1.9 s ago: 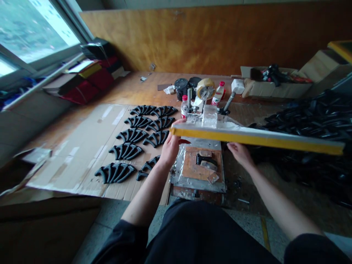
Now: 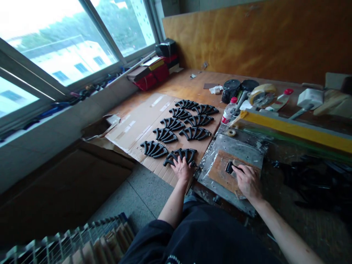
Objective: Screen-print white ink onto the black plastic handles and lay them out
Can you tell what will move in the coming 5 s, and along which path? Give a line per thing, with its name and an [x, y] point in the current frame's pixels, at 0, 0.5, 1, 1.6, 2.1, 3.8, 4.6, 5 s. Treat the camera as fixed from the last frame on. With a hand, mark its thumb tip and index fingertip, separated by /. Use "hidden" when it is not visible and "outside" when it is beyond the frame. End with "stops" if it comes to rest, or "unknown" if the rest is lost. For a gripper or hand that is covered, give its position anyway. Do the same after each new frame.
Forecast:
aluminium screen-printing frame with yellow edge: [291, 131] [291, 131] [291, 131] [291, 131] [258, 179] [332, 148] [344, 146] [344, 146]
black plastic handle: [169, 159] [174, 147] [173, 145] [188, 142] stops
black plastic handle: [232, 169] [229, 166] [227, 164] [241, 165] hidden [246, 169] [210, 161] [192, 157]
fan-shaped bunch of black handles: [185, 155] [188, 149] [187, 147] [202, 144] stops
left hand: [189, 163]/[185, 158] [189, 163]/[189, 154] [190, 162]/[189, 153] [201, 137]/[202, 133] [221, 148]/[225, 151] [230, 123]/[235, 127] unknown
right hand: [237, 173]/[232, 167] [238, 172]/[231, 167] [235, 170]/[230, 166] [222, 183]/[221, 168] [303, 164]/[297, 160] [253, 170]/[256, 175] [285, 166]/[293, 160] [285, 192]/[279, 182]

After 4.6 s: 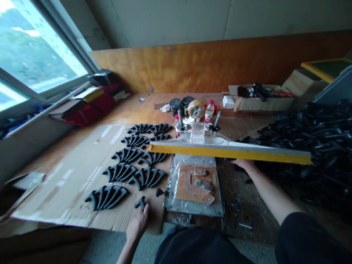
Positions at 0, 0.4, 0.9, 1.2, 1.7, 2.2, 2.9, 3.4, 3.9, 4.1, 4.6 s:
aluminium screen-printing frame with yellow edge: [220, 149] [220, 149] [220, 149] [220, 149] [220, 149] [220, 149] [220, 149] [223, 147] [205, 185] [203, 183] [202, 181]
small ink-covered squeegee: [198, 133] [198, 133] [198, 133] [198, 133] [198, 133] [198, 133] [198, 133] [198, 133] [198, 133] [198, 133] [199, 191]
black plastic handle: [159, 190] [138, 196] stops
black plastic handle: hidden [239, 164] [237, 171] [241, 174] [222, 169] [199, 176] [198, 177] [196, 178] hidden hidden hidden
right hand: [229, 157]/[232, 150] [238, 177]/[232, 171] [243, 176]/[238, 171] [246, 177]/[246, 174] [218, 174]/[217, 175] [201, 179]/[198, 173] [203, 171]/[200, 173] [195, 182]/[194, 174] unknown

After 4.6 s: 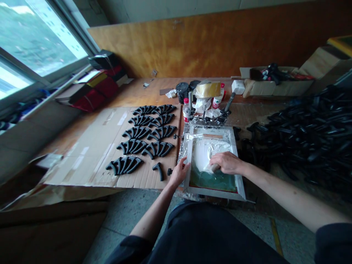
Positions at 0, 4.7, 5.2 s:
aluminium screen-printing frame with yellow edge: [212, 161] [230, 122] [230, 122]
small ink-covered squeegee: [215, 165] [208, 109] [208, 109]
right hand: [216, 164]/[210, 168] [197, 175]/[187, 170] [199, 177]/[189, 170]

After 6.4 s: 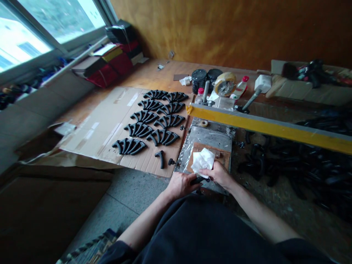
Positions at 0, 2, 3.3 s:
aluminium screen-printing frame with yellow edge: [256, 125] [256, 125] [222, 163]
black plastic handle: [197, 180] [236, 168] hidden
left hand: [199, 184]/[193, 182] [242, 174]/[239, 167] [191, 150]/[193, 148]
right hand: [199, 169]/[200, 165] [269, 143]/[270, 139] [247, 147]/[245, 144]

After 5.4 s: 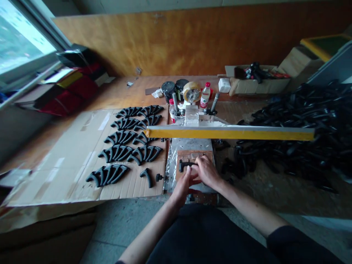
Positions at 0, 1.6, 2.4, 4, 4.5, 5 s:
aluminium screen-printing frame with yellow edge: [220, 131] [205, 164] [200, 163] [221, 125] [221, 125] [204, 164]
small ink-covered squeegee: [191, 116] [191, 116] [201, 164] [194, 111] stops
black plastic handle: [186, 165] [143, 179] stops
black plastic handle: hidden hidden hidden [232, 166] [197, 161] hidden
left hand: [188, 164]/[195, 169] [170, 161]/[175, 159] [177, 166]/[176, 162] unknown
right hand: [194, 167]/[195, 167] [225, 143]/[225, 141] [204, 166]/[199, 169] [240, 167]/[235, 165] [204, 163]/[196, 160] [221, 138]/[220, 135]

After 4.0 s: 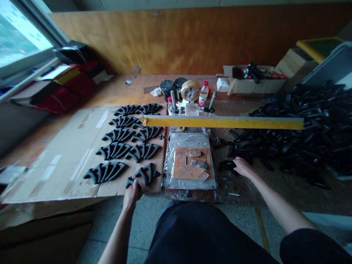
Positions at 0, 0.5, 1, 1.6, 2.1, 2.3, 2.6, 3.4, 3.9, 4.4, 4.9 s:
aluminium screen-printing frame with yellow edge: [215, 121] [215, 121] [201, 161] [198, 161] [198, 160] [201, 161] [225, 121] [223, 118] [223, 118] [200, 162] [194, 161]
small ink-covered squeegee: [192, 110] [192, 110] [192, 110] [197, 166] [185, 151] [185, 109] [185, 109] [185, 109] [185, 109] [185, 109] [184, 150]
black plastic handle: [229, 164] [195, 159] hidden hidden hidden hidden [195, 159] [129, 186] stops
black plastic handle: hidden hidden hidden hidden hidden hidden hidden [225, 164] [191, 160] hidden hidden
right hand: [237, 165]/[232, 163] [202, 160]/[194, 158] [218, 136]/[218, 133] [202, 163]/[198, 167] [192, 154]/[187, 149] [203, 126]/[202, 118] [206, 149]/[209, 149] [228, 167]/[225, 161] [195, 160]/[189, 159] [218, 146]/[218, 143] [192, 151]/[189, 150]

